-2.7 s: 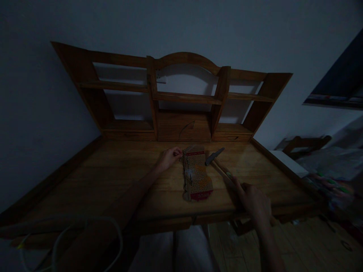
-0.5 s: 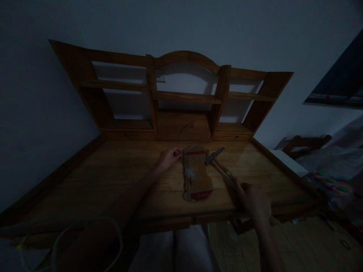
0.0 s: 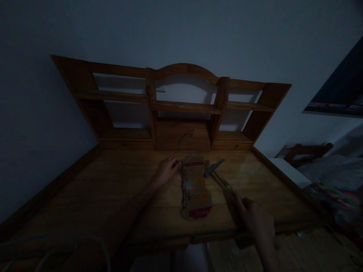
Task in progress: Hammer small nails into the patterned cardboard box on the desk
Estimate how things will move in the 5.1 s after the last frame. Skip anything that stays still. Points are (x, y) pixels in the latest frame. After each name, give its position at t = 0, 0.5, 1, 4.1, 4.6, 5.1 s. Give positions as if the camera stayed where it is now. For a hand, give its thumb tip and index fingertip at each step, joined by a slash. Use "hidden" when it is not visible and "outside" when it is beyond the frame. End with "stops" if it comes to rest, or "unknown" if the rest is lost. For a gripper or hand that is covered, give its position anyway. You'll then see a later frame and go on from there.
wooden-handled hammer: (226, 188) (229, 187) (239, 187) hidden hidden (250, 181)
patterned cardboard box: (195, 188) (195, 188) (199, 185) (236, 179) stops
left hand: (180, 164)/(182, 165) (181, 167)/(182, 169) (190, 183)/(188, 176) unknown
right hand: (236, 197)/(240, 208) (236, 195)/(240, 210) (243, 195)/(246, 208) (235, 168)/(230, 160) (234, 165)/(228, 159) (228, 171)/(225, 160)

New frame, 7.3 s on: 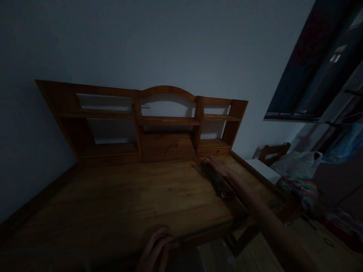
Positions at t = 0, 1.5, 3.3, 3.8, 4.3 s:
wooden-handled hammer: (224, 177) (224, 177) (164, 186) (131, 187) (217, 175)
patterned cardboard box: (217, 180) (216, 180) hidden (109, 207) (101, 210)
left hand: (167, 246)/(173, 240) (172, 236)/(178, 229) unknown
right hand: (208, 162)/(206, 157) (228, 169)/(225, 163) (172, 203)/(174, 199) (136, 203)/(141, 200) (219, 201)/(222, 195)

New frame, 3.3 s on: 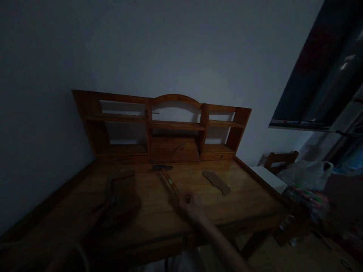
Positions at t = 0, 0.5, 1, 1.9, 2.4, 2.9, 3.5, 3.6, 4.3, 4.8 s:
wooden-handled hammer: (171, 184) (139, 182) (219, 177) (224, 183) (137, 186) (113, 189) (109, 189) stops
patterned cardboard box: hidden (122, 199) (116, 201) (116, 201) (116, 201) (116, 201) (115, 201) (115, 201) (116, 191) (116, 198)
torn plain cardboard piece: (216, 182) (216, 182) (216, 182) (166, 184) (89, 201) (80, 213) (70, 227) (69, 227) hidden hidden
right hand: (177, 200)/(179, 198) (146, 197)/(149, 196) (221, 200)/(224, 196) (230, 210)/(230, 203) (153, 199)/(155, 199) (135, 202)/(138, 198) (108, 226)/(107, 213) (110, 223)/(107, 214) (120, 206)/(117, 198) (113, 229)/(113, 211)

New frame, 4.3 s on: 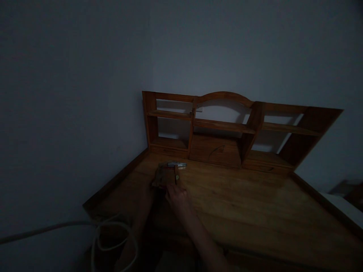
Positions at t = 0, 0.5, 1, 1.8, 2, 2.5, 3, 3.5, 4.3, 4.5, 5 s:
patterned cardboard box: (165, 179) (166, 185) stops
left hand: (159, 182)/(160, 183) (144, 192)/(145, 188) (149, 192)/(149, 185) (166, 198)/(158, 183) stops
right hand: (168, 193)/(166, 185) (163, 212)/(163, 196) (173, 168)/(171, 167) (161, 168)/(160, 167) (164, 164)/(162, 164) (160, 168)/(158, 167) (163, 165)/(161, 164) (188, 163)/(187, 163) (164, 169)/(162, 167) (161, 176)/(157, 172) (160, 174)/(158, 172)

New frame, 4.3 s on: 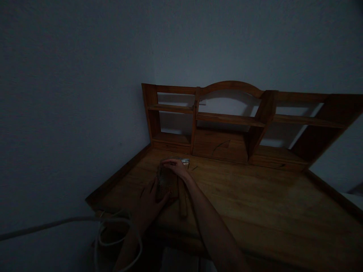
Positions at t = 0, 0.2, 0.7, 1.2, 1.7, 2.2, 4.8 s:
right hand: (165, 164)/(163, 163) (162, 171)/(158, 167) (161, 170)/(159, 168) (161, 168)/(160, 168) (165, 161)/(165, 161) (160, 168)/(162, 167) (193, 159)/(191, 160)

